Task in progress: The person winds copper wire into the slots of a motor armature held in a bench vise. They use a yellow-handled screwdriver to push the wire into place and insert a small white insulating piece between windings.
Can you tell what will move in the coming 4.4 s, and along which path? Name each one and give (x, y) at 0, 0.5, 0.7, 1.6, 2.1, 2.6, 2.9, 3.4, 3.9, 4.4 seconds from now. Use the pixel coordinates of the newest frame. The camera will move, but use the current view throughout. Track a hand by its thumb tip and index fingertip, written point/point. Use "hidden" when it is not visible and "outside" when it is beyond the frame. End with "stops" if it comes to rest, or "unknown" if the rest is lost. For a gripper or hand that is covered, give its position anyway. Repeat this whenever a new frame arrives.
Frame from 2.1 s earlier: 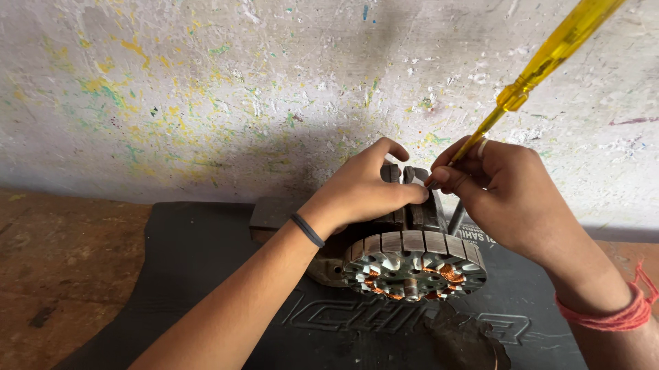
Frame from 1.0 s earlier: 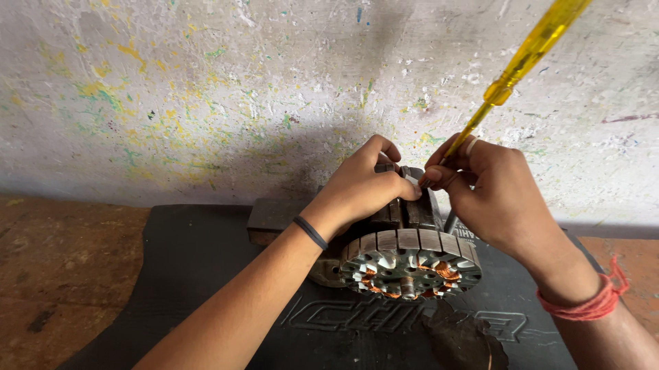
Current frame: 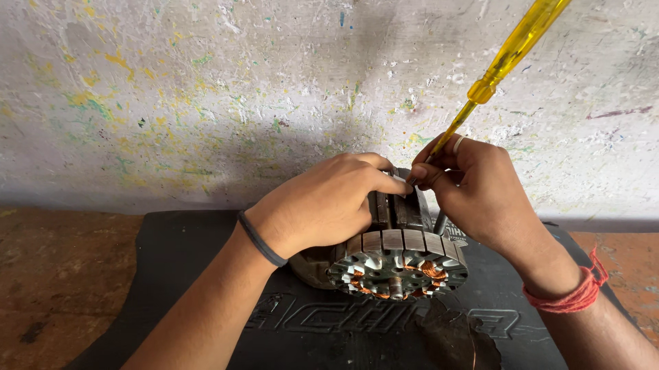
yellow-handled screwdriver: (481, 91) (473, 92) (471, 93) (476, 93) (470, 96) (474, 96) (497, 88) (485, 100) (494, 96) (484, 107)
left hand: (363, 203)/(404, 194) (369, 213)/(402, 199) (366, 211)/(403, 200) (364, 212)/(404, 200) (368, 211)/(403, 199) (372, 210)/(403, 201) (407, 204)/(402, 197) (398, 185)/(394, 159) (398, 196)/(396, 195) (395, 182)/(392, 177)

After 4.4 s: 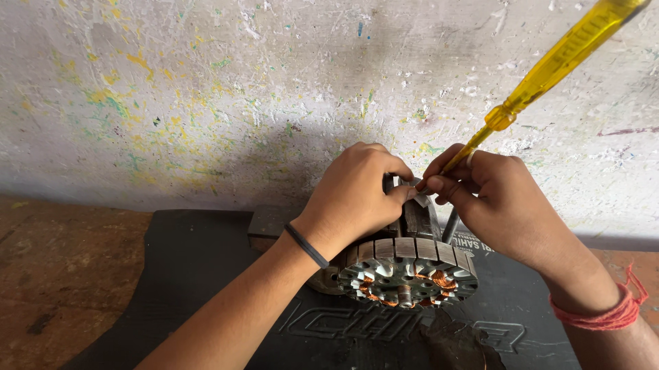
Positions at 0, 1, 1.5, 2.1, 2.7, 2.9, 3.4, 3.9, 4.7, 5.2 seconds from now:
yellow-handled screwdriver: (500, 117) (519, 112) (514, 111) (502, 120) (494, 121) (484, 120) (478, 126) (472, 125) (484, 118) (513, 103)

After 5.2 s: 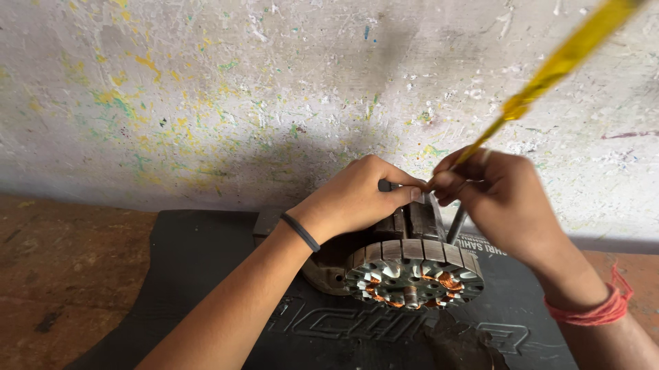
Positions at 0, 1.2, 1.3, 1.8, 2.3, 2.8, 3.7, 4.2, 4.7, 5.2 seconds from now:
yellow-handled screwdriver: (516, 107) (497, 106) (498, 107) (489, 109) (490, 111) (513, 111) (489, 125) (515, 129) (502, 109) (502, 108)
left hand: (416, 196)/(420, 189) (391, 210)/(416, 206) stops

